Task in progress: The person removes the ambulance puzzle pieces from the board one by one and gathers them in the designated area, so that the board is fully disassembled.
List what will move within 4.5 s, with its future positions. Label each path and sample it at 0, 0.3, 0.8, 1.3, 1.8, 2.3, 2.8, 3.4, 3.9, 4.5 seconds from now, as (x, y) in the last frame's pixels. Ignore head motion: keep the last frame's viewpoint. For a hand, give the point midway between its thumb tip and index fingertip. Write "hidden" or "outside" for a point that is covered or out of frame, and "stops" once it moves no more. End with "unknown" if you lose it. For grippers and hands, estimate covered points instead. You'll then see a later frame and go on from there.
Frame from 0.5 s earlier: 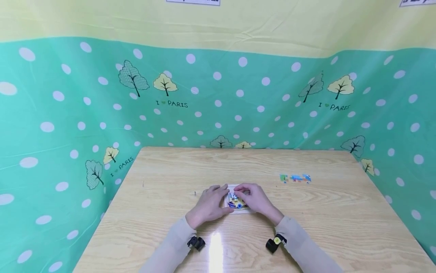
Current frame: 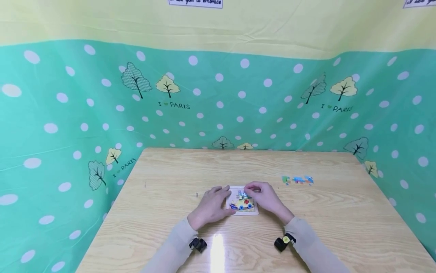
ambulance windshield puzzle piece: (243, 195) (250, 194) (264, 193) (276, 191) (287, 190) stops
right hand: (243, 191) (251, 190) (265, 189) (277, 187) (288, 186) (290, 185) (289, 189) (289, 189) (288, 188) (275, 189)

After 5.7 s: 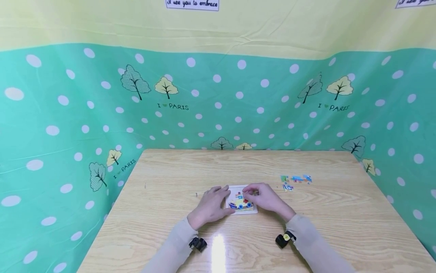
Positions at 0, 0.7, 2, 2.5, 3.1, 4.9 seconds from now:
ambulance puzzle piece with red siren and window: (240, 197) (240, 197) (241, 196) (248, 196) (262, 195) (299, 189)
right hand: (241, 196) (236, 199) (240, 194) (249, 192) (262, 191) (302, 185)

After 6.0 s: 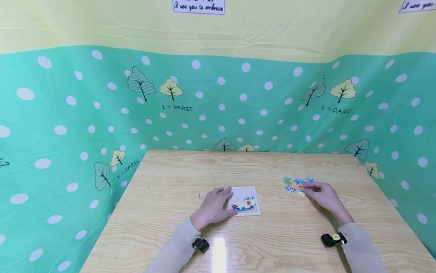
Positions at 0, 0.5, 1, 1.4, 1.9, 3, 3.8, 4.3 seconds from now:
right hand: (303, 189) (300, 189) (290, 190) (282, 189) (269, 192) (250, 201) (251, 198) (252, 198)

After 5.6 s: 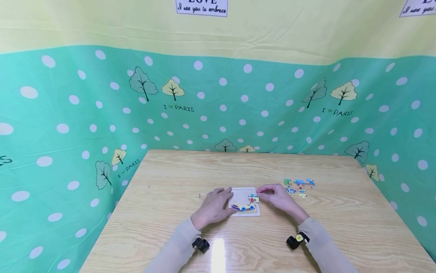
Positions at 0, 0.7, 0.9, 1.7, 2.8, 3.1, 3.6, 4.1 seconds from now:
ambulance puzzle piece with red cross: (253, 199) (268, 196) (273, 195) (295, 190) (312, 191) stops
right hand: (256, 195) (270, 192) (276, 191) (297, 185) (319, 187) (316, 189) (316, 189) (310, 186)

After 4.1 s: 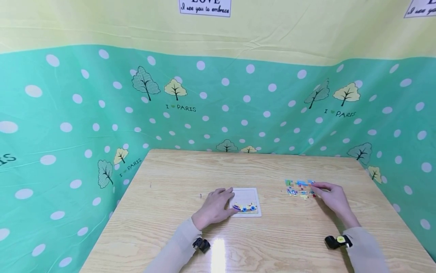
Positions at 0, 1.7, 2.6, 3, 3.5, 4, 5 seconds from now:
right hand: (312, 187) (265, 194) (245, 201) (239, 206) (237, 211) stops

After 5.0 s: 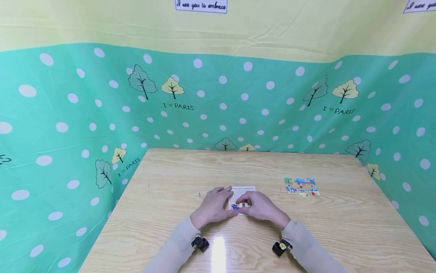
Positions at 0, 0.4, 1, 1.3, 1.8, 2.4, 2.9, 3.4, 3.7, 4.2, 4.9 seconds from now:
ambulance puzzle piece with blue bumper: (236, 207) (236, 207) (235, 206) (235, 206) (236, 206) (236, 205) (236, 205) (237, 205) (240, 204) (246, 203) (254, 204)
right hand: (235, 209) (233, 206) (232, 208) (233, 208) (233, 208) (232, 208) (232, 206) (232, 203) (236, 200) (241, 199) (251, 199)

